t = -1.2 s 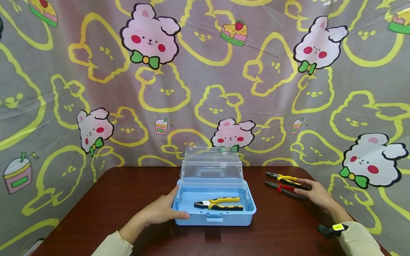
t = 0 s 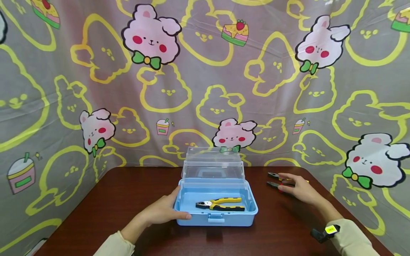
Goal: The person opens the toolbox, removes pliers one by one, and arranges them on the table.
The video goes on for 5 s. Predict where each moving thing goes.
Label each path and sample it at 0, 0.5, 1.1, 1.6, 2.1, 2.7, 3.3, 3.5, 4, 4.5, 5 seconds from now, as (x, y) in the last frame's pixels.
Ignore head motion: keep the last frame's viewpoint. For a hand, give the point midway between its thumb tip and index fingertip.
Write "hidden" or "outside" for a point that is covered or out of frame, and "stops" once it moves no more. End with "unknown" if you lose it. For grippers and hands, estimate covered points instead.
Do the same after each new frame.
right hand: (277, 181) (266, 181) (252, 183) (238, 185) (226, 192) (218, 201) (216, 207) (216, 207) (216, 207) (219, 206) (222, 202)

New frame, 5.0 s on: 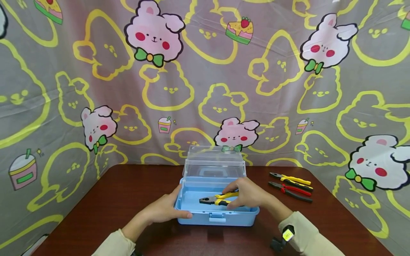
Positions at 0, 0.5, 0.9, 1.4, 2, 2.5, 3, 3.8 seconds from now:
yellow and black pliers: (222, 199) (230, 196) (237, 195) (252, 194) (277, 189) (285, 192) (285, 197) (285, 200)
right hand: (224, 202) (231, 198) (239, 198) (255, 196) (277, 190) (284, 194) (286, 201) (286, 203)

